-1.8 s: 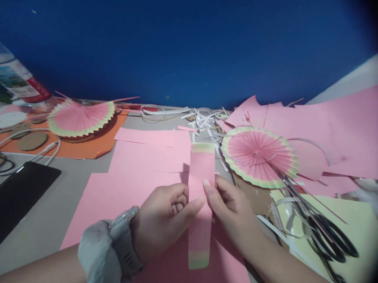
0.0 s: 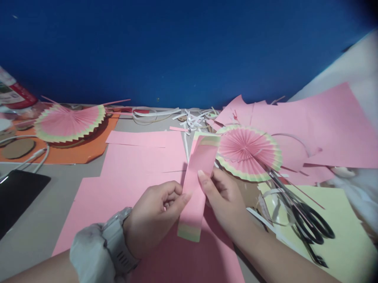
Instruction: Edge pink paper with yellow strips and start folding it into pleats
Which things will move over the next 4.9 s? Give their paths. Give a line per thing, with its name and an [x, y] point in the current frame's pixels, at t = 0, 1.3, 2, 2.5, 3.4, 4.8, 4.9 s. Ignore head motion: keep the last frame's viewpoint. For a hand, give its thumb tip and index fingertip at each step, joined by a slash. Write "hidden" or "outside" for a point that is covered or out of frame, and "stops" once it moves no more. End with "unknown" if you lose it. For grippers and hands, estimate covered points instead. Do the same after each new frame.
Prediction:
folded pink paper with yellow edges: [197, 187] [205, 175] [182, 197] [180, 195] [185, 201] [182, 203] [181, 212]
left hand: [191, 194]/[179, 208] [190, 193]/[182, 207] [180, 179]/[180, 194] [177, 178]/[177, 196] [181, 183]/[179, 201] [176, 177]/[174, 193] [175, 176]/[170, 192]
right hand: [200, 173]/[202, 186] [209, 168]/[212, 184] [192, 185]/[196, 202] [189, 186]/[199, 201] [191, 183]/[207, 200] [183, 193]/[197, 206] [181, 199]/[198, 211]

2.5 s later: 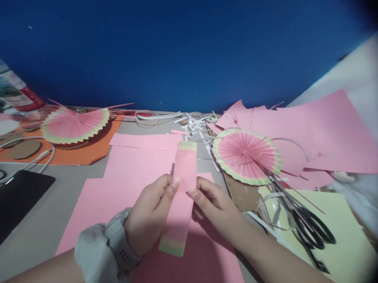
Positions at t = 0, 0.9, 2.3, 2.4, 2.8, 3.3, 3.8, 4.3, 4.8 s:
folded pink paper with yellow edges: [181, 197] [187, 203] [184, 205] [182, 213] [192, 229] [188, 235] stops
left hand: [179, 180]/[178, 198] [182, 184]/[180, 202] [178, 179]/[175, 194] [177, 178]/[172, 193] [190, 191]/[181, 204] [186, 186]/[179, 202] [183, 184]/[178, 203] [182, 186]/[179, 204] [184, 184]/[175, 203]
right hand: [190, 188]/[200, 203] [192, 185]/[207, 202] [184, 195]/[198, 207] [182, 200]/[199, 212] [191, 185]/[187, 193] [196, 181]/[201, 200] [193, 185]/[202, 204] [193, 186]/[203, 205] [192, 188]/[204, 207]

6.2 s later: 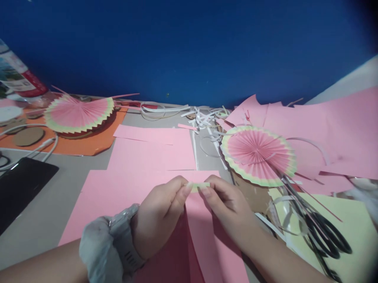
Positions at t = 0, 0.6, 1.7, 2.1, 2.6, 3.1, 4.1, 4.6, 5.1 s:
folded pink paper with yellow edges: [201, 232] [206, 235] [208, 235] [208, 237] [204, 235] [204, 235] [205, 228] [202, 226] [198, 221]
left hand: [190, 183]/[186, 203] [194, 183]/[182, 206] [193, 195]/[191, 208] [194, 196]/[189, 208] [195, 186]/[184, 204] [195, 185]/[186, 205] [198, 188]/[186, 204] [195, 183]/[184, 202] [188, 175]/[183, 195]
right hand: [202, 184]/[213, 205] [206, 181]/[219, 202] [205, 182]/[218, 201] [206, 183]/[216, 202] [209, 183]/[220, 203] [207, 180]/[219, 202] [204, 180]/[216, 200] [205, 178]/[212, 199] [199, 184]/[213, 202]

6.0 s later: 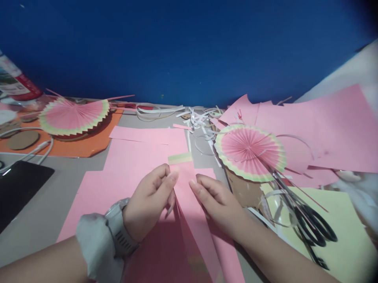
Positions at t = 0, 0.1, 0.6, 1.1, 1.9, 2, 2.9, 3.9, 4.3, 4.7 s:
folded pink paper with yellow edges: [192, 213] [195, 211] [196, 208] [192, 203] [191, 191] [191, 191] [191, 192] [182, 178] [180, 175] [176, 169]
left hand: [179, 171]/[174, 190] [186, 177]/[178, 193] [191, 181]/[178, 199] [185, 177]/[177, 193] [187, 177]/[180, 200] [188, 177]/[179, 199] [189, 180]/[178, 202] [176, 168]/[173, 191] [175, 167]/[172, 190] [169, 163]/[167, 187]
right hand: [191, 182]/[207, 199] [195, 178]/[208, 196] [198, 175]/[206, 197] [195, 179]/[208, 198] [195, 177]/[201, 195] [195, 177]/[201, 197] [197, 175]/[206, 196] [190, 183]/[207, 198] stops

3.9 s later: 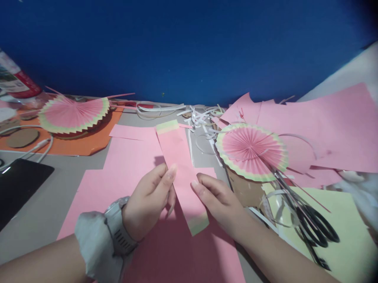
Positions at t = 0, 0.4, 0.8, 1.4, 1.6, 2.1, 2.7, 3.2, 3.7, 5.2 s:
folded pink paper with yellow edges: [182, 177] [181, 174] [176, 168] [186, 154] [186, 154] [180, 148] [182, 148] [181, 143] [182, 151] [168, 181]
left hand: [177, 167]/[173, 191] [176, 166]/[172, 190] [169, 162]/[167, 186] [185, 175]/[177, 197] [185, 177]/[176, 197] [183, 173]/[175, 194] [191, 182]/[187, 200] [188, 178]/[188, 194] [188, 179]/[187, 192] [195, 184]/[192, 197]
right hand: [191, 182]/[208, 197] [192, 182]/[209, 199] [190, 183]/[210, 199] [200, 175]/[209, 194] [200, 174]/[208, 193] [195, 176]/[203, 194] [199, 175]/[206, 195] [195, 176]/[208, 195] [198, 175]/[202, 195] [182, 200]/[193, 213]

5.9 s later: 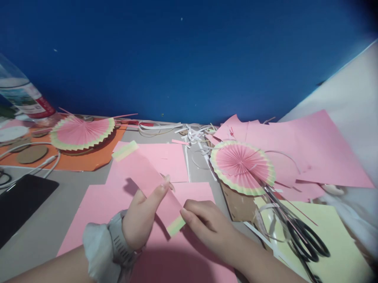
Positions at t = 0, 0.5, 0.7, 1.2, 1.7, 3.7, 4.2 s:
folded pink paper with yellow edges: [151, 189] [165, 201] [164, 201] [165, 208] [167, 209] [169, 186] [183, 214]
left hand: [167, 179]/[170, 193] [183, 191]/[183, 204] [177, 184]/[178, 196] [162, 167]/[164, 177] [152, 161]/[153, 171] [169, 176]/[172, 169] [187, 192]/[193, 183]
right hand: [181, 210]/[196, 226] [181, 210]/[198, 225] [181, 208]/[198, 224] [181, 215]/[198, 227] [182, 216]/[198, 228] [199, 188]/[190, 182] [194, 193]/[199, 193]

